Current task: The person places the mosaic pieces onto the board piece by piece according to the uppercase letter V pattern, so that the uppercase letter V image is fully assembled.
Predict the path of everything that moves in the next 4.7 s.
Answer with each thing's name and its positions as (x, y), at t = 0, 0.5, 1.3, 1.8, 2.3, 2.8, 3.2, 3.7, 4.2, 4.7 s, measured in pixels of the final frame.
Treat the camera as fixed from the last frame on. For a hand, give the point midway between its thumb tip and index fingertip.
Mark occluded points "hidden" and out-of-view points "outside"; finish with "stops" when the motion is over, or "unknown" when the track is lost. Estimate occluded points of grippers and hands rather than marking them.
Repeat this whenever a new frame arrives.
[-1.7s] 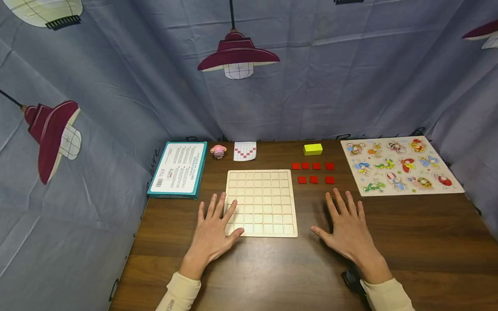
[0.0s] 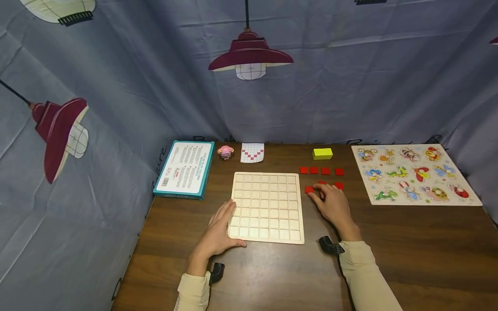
red square mosaic tile: (309, 189) (307, 195) (273, 216) (263, 223) stops
right hand: (317, 192) (315, 197) (280, 219) (270, 224) (270, 224) (270, 224) (303, 200) (327, 190) (328, 192) (329, 194)

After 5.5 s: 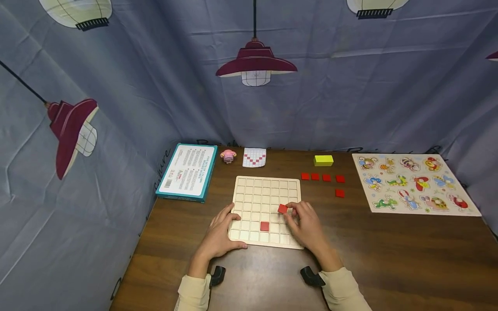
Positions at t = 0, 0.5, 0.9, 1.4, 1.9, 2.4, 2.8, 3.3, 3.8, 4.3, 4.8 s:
red square mosaic tile: (282, 209) (258, 216) stops
red square mosaic tile: (340, 194) (340, 194) (340, 194) (340, 194) (340, 194) (339, 194) (336, 196) (327, 200) (280, 202) (250, 207) (247, 207)
right hand: (292, 211) (267, 217) (263, 218) (270, 213) (344, 196) (347, 195) (347, 199) (336, 202) (288, 204) (258, 209) (253, 207)

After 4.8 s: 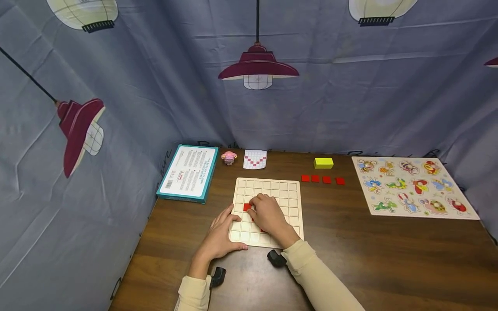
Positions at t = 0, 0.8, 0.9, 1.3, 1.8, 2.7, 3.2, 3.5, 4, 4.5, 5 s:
red square mosaic tile: (341, 181) (341, 181) (341, 181) (338, 188) (339, 191) (265, 197) (241, 198) stops
right hand: (254, 208) (337, 187) (342, 184) (342, 187) (346, 193) (272, 199) (247, 199) (245, 200) (258, 193) (333, 181) (335, 184)

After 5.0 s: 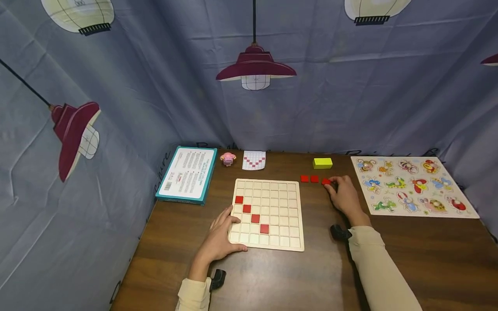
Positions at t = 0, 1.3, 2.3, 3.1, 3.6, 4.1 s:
red square mosaic tile: (327, 181) (274, 220) stops
red square mosaic tile: (314, 179) (314, 179) (314, 179) (302, 200) (284, 211) (283, 211)
right hand: (334, 184) (280, 221) (324, 182) (307, 202) (290, 213) (289, 214)

